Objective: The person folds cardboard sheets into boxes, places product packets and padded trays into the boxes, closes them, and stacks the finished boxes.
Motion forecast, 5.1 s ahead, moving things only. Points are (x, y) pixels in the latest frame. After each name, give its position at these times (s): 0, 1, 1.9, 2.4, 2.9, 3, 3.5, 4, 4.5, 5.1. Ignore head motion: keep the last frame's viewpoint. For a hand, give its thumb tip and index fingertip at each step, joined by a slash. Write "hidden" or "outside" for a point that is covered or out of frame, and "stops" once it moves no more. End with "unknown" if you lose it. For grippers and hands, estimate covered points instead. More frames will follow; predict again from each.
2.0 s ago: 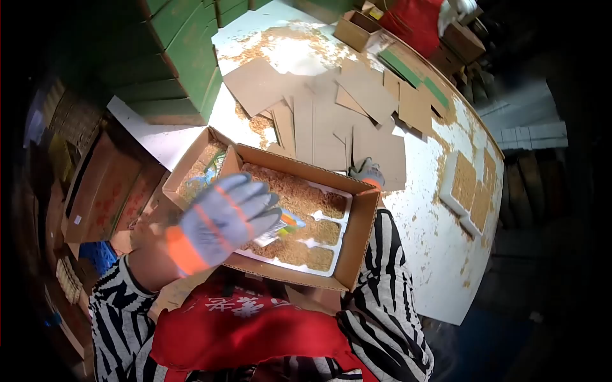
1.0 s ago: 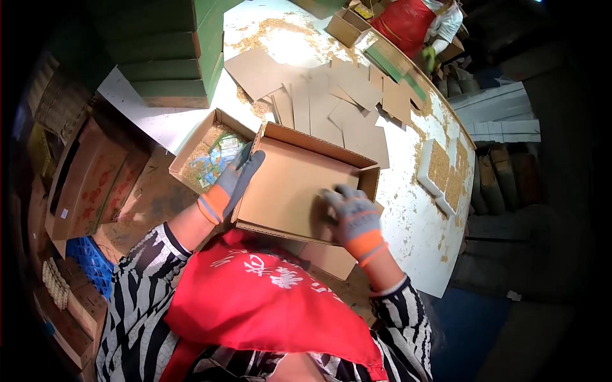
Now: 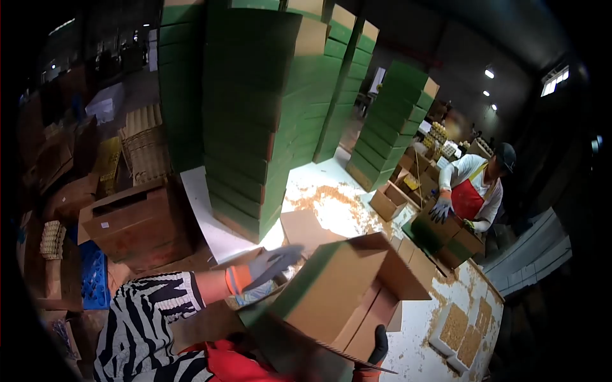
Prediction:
green and brown cardboard box: (330, 301) (263, 10) hidden hidden hidden hidden hidden hidden hidden hidden
green and brown cardboard box: hidden hidden (317, 345) (350, 364) (336, 338) (335, 330) (322, 330) (315, 340) (311, 329) (309, 337)
left hand: (292, 267)/(298, 244) (210, 41)/(216, 40) (300, 303)/(294, 278) (313, 315)/(323, 312) (326, 290)/(321, 282) (320, 286)/(308, 275) (309, 316)/(320, 300) (312, 302)/(313, 279) (302, 276)/(308, 271) (288, 286)/(294, 283)
right hand: (383, 328)/(372, 315) (314, 9)/(317, 37) (364, 369)/(370, 375) (403, 377)/(437, 368) outside/(337, 375) outside (329, 347)/(343, 326) (386, 351)/(381, 346) outside/(319, 369) (440, 345)/(446, 346)

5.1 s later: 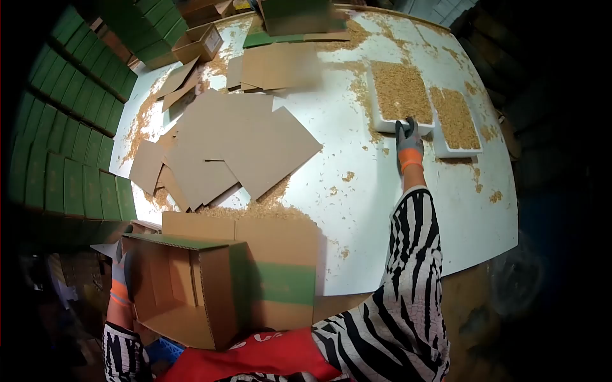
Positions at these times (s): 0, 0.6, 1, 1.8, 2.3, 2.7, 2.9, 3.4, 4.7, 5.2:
green and brown cardboard box: (186, 286) (185, 273) (181, 282) (176, 285) (181, 288) stops
white foam tray filled with husks: (400, 95) (395, 267) (370, 291) (149, 297) (157, 295) stops
brown cardboard sheet: (274, 153) (274, 153) (274, 153) (274, 153) (274, 153) (264, 149) (264, 153) (259, 124) (104, 251) (122, 283)
small colorful product packet: hidden hidden hidden hidden hidden hidden (149, 262) (148, 262) hidden (101, 282)
left hand: (135, 258)/(137, 249) (131, 246)/(133, 236) (137, 243)/(136, 230) (130, 243)/(135, 234) (162, 254)/(152, 251) (143, 258)/(144, 259) (140, 261)/(143, 263) (139, 262)/(138, 257) (142, 318)/(143, 312) (106, 295)/(105, 283)
right hand: (398, 126)/(410, 122) (403, 304)/(414, 298) (396, 333)/(396, 306) (153, 318)/(167, 299) (172, 252)/(178, 242) (294, 182)/(273, 145) (292, 177)/(276, 153) (284, 153)/(289, 142) (119, 306)/(98, 293) (137, 329)/(120, 322)

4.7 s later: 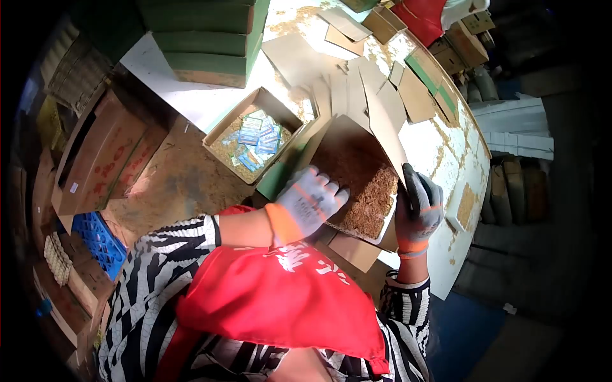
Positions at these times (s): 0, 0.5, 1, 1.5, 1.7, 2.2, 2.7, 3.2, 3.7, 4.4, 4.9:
green and brown cardboard box: (335, 180) (335, 180) (335, 180) (335, 180) (335, 180) (335, 180) (351, 183) (354, 187) (351, 188) (517, 22) hidden
brown cardboard sheet: (384, 129) (364, 162) (393, 141) (371, 165) (388, 144) (366, 168) (345, 184) (351, 188) hidden hidden hidden
left hand: (327, 201)/(331, 195) (218, 136)/(219, 120) (315, 238)/(318, 203) (314, 219)/(328, 182) (326, 245)/(317, 221) (295, 158)/(311, 153) (298, 158)/(309, 149) (311, 167)/(308, 154) (344, 189)/(332, 147) unknown
right hand: (409, 189)/(408, 168) (392, 214)/(392, 202) (419, 208)/(419, 184) (401, 215)/(400, 200) (416, 210)/(416, 187) (386, 220)/(384, 208) (372, 220)/(380, 187) (426, 212)/(434, 195) (381, 209)/(382, 197) (532, 98)/(521, 67) unknown

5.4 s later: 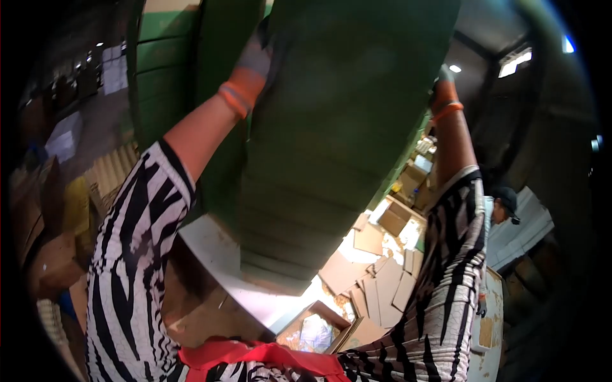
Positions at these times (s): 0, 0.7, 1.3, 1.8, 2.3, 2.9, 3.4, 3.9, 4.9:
tall stack of green boxes: (320, 181) (314, 195) (289, 197) (273, 193) (223, 131) (207, 120) (208, 122) (162, 110) (163, 126)
left hand: (263, 27)/(273, 23) (243, 202)/(238, 185) (281, 246)/(242, 216) (211, 228)/(199, 207) (150, 170)/(144, 161) (142, 151)/(139, 144) (152, 161)/(148, 150) (147, 157)/(145, 149) (181, 228)/(187, 221)
right hand: (434, 53)/(423, 52) (325, 244)/(320, 244) (324, 243)/(316, 243) (298, 246)/(288, 245) (257, 237)/(247, 237) (241, 233)/(241, 228) (248, 154)/(264, 143) (237, 3)/outside (257, 6)/outside

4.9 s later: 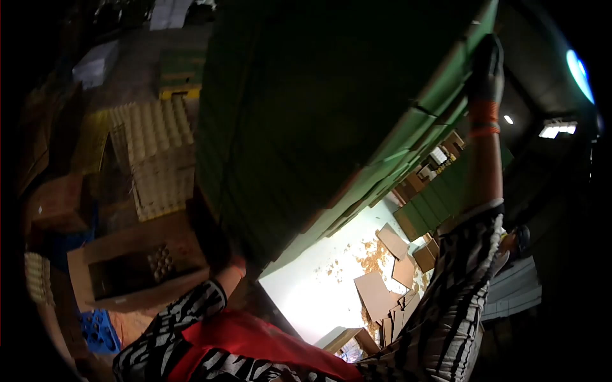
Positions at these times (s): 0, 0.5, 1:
tall stack of green boxes: (320, 143) (373, 145) (373, 145)
left hand: (237, 230)/(243, 221) (232, 239)/(242, 233) (276, 318)/(280, 317)
right hand: (480, 49)/(483, 34) (432, 151)/(468, 128) (308, 369)/(315, 358)

